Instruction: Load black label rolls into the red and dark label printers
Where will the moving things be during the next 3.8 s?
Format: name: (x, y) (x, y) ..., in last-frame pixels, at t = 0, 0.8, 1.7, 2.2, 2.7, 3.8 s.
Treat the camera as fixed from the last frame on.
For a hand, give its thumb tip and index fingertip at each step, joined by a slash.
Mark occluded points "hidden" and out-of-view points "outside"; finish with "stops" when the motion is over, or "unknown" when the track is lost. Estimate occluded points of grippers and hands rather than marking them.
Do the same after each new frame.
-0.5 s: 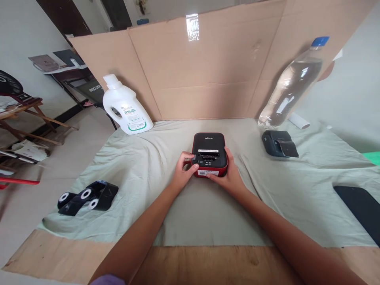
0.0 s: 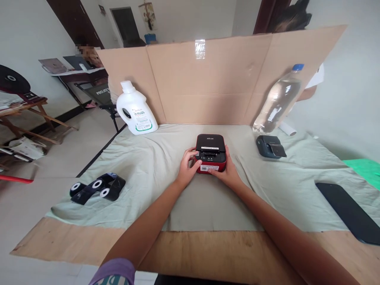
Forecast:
thin black label roll: hidden hidden hidden (162, 137) (136, 161) (137, 163)
black label roll with white core: (107, 194) (107, 194) (107, 194) (107, 194) (107, 194) (169, 151)
right hand: (209, 170)/(226, 144) (210, 169)/(227, 144) (207, 151)/(206, 152) (153, 144)/(152, 136) (130, 165)/(116, 158) (169, 150)/(169, 144)

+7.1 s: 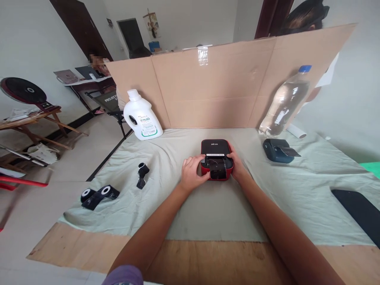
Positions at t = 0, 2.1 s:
left hand: (208, 172)/(206, 159) (274, 254)/(262, 251)

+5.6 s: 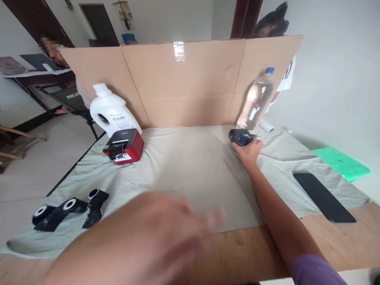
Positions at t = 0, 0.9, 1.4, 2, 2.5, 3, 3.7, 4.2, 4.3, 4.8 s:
dark blue-grey label printer: (240, 138) (192, 157) (192, 158) stops
right hand: (232, 145)/(247, 140) (185, 164)/(199, 150) (185, 166)/(198, 151) (185, 166)/(199, 151) (185, 168)/(199, 152) (185, 171)/(198, 154) stops

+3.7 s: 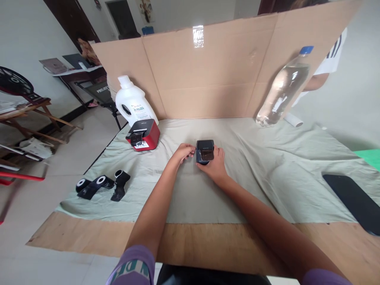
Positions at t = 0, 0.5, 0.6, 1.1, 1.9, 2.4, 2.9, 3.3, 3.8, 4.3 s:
white-backed black label roll: hidden hidden hidden hidden hidden hidden (213, 146) (207, 133) (183, 138) (174, 146)
left hand: (195, 151)/(195, 151) (196, 151)/(194, 152) (196, 151)/(195, 152) (197, 151)/(195, 152) (198, 150)/(196, 152) (199, 149)/(195, 152) (199, 148)/(196, 152) (194, 148)/(194, 148) (179, 142)/(185, 134) (175, 151)/(174, 141)
right hand: (198, 163)/(210, 146) (198, 163)/(212, 146) (198, 163)/(211, 146) (198, 163)/(211, 145) (215, 149)/(212, 139) (212, 141)/(208, 137) (209, 149)/(208, 146) (203, 133)/(204, 131) (180, 139)/(184, 141) (170, 144)/(173, 143)

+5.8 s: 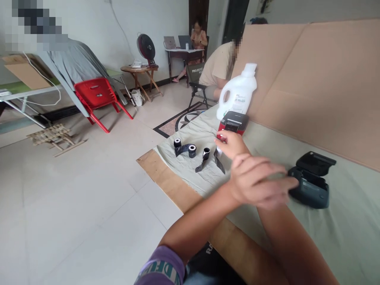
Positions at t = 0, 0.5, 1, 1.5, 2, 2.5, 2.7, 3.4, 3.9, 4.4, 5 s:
thin black label roll: (206, 154) (230, 157) (259, 162) (297, 168) (320, 176) (305, 175) (302, 176) hidden hidden hidden hidden

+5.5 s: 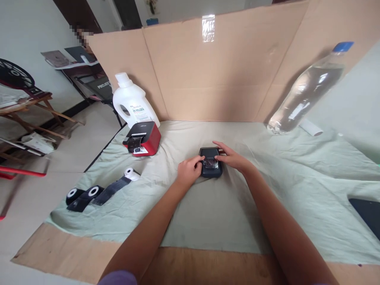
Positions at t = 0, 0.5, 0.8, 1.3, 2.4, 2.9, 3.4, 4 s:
red and black label printer: (143, 139) (143, 139) (143, 139) (143, 139) (143, 139) (143, 139) (166, 134) (215, 163)
dark blue-grey label printer: (211, 162) (210, 162) (209, 162) (246, 144) (290, 146) stops
left hand: (198, 163)/(204, 158) (203, 168)/(210, 162) (209, 182)/(211, 166) (251, 162)/(255, 149) (187, 134)/(181, 120) (130, 139)/(132, 140) (154, 133)/(153, 136) (202, 174)/(200, 162)
right hand: (215, 157)/(212, 143) (218, 154)/(216, 146) (218, 174)/(217, 157) (254, 162)/(257, 141) (265, 152)/(263, 140) unknown

